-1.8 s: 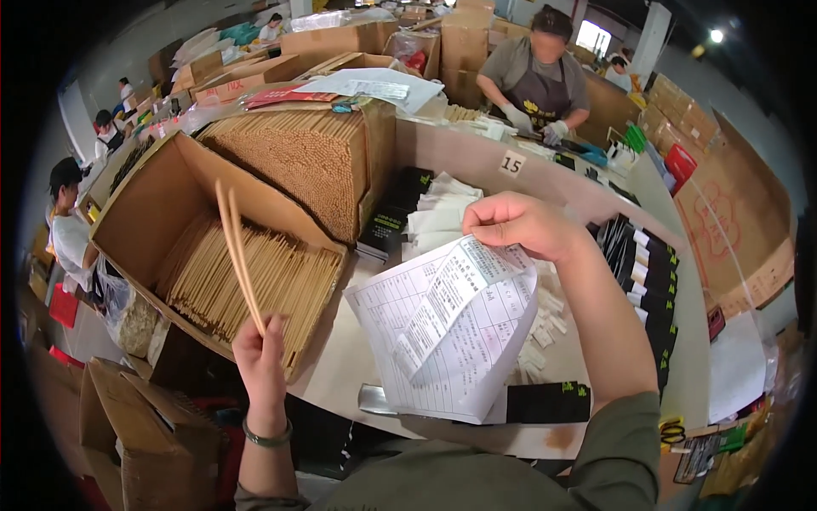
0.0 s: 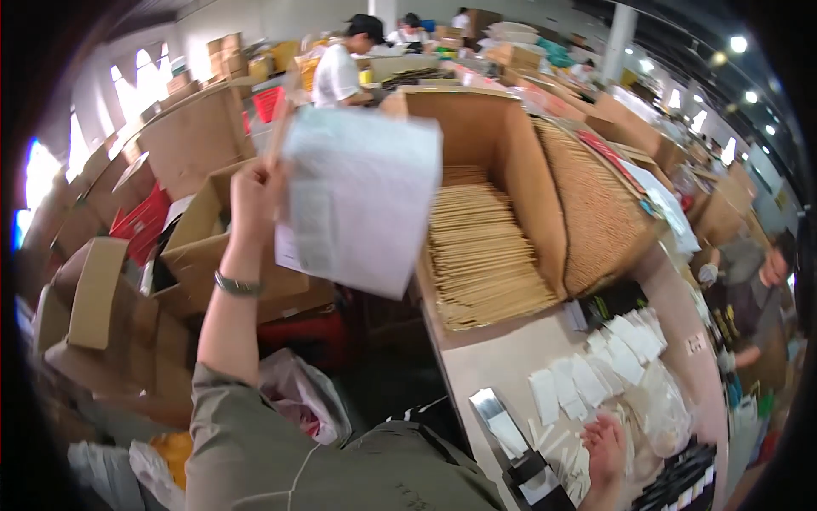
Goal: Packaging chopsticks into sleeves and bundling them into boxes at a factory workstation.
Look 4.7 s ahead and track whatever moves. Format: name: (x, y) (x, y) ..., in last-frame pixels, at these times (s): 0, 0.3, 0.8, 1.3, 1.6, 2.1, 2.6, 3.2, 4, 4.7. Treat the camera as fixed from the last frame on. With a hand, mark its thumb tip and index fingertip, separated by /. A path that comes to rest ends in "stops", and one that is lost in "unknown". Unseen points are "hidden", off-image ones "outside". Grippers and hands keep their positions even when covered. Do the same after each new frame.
white printed paper forms: (357, 198) (247, 201) (314, 207) hidden hidden hidden hidden hidden hidden hidden
pair of bamboo chopsticks: (280, 128) (208, 166) (448, 365) (482, 425) (504, 429) hidden hidden hidden hidden hidden
shiny metal guide scoop: (499, 423) (499, 423) (499, 423) (499, 423) (499, 423) (506, 440) (530, 446) (530, 443) (535, 418) (535, 418)
black paper chopstick sleeve: (541, 489) (541, 489) (554, 505) (546, 506) (536, 504) (541, 507) outside outside stops
black paper chopstick sleeve: hidden hidden hidden hidden hidden hidden (544, 499) (566, 503) (576, 491) (576, 491)
left hand: (288, 173)/(290, 183) (196, 202)/(190, 206) (414, 322)/(410, 322) (467, 394)/(464, 390) (496, 410)/(500, 405) (475, 438)/(514, 415) (475, 456)/(489, 446) (469, 442)/(498, 422) (449, 297)/(455, 285) (468, 296)/(468, 294)
right hand: (608, 420)/(598, 414) (602, 429)/(594, 423) (509, 481)/(525, 480) (498, 479)/(515, 479) (493, 475)/(515, 467) (496, 477)/(519, 459) outside/(603, 508) (520, 475)/(522, 487) (589, 429)/(591, 427) (542, 418)/(545, 417)

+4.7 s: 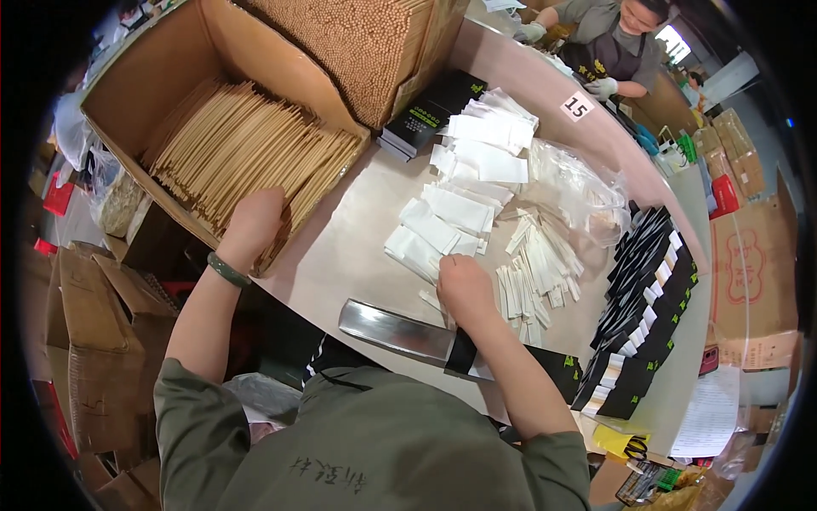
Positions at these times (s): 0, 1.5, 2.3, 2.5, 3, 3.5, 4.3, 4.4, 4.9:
shiny metal guide scoop: (397, 332) (397, 332) (468, 337) (447, 330) (409, 330) stops
black paper chopstick sleeve: (534, 369) (518, 370) (607, 400) stops
black paper chopstick sleeve: hidden hidden (553, 370) (540, 365) (528, 367) (528, 367) (527, 364) (528, 365) (513, 369)
folded white napkin: hidden (414, 251) (414, 251) (414, 251) (414, 251) (408, 249) (409, 332) (409, 332) (425, 329)
pair of bamboo chopsticks: hidden hidden hidden hidden hidden hidden (381, 301) (378, 331) (419, 318)
white toothpick packet: hidden (435, 301) (435, 301) (435, 301) (431, 298) (425, 314) (415, 340) hidden hidden
left hand: (274, 208)/(273, 205) (443, 356)/(448, 322) (415, 367)/(420, 345) (397, 351)/(405, 319) (341, 251)/(334, 218) (268, 210)/(266, 209) (334, 303)/(342, 299) (326, 313)/(332, 312) (402, 313)/(407, 304)
right hand: (444, 274)/(446, 270) (446, 359)/(452, 337) (473, 359)/(489, 362) (469, 348)/(480, 357) (444, 300)/(457, 302) (428, 265)/(432, 264) (448, 365)/(461, 355) (448, 374)/(461, 362) (431, 367)/(448, 350)

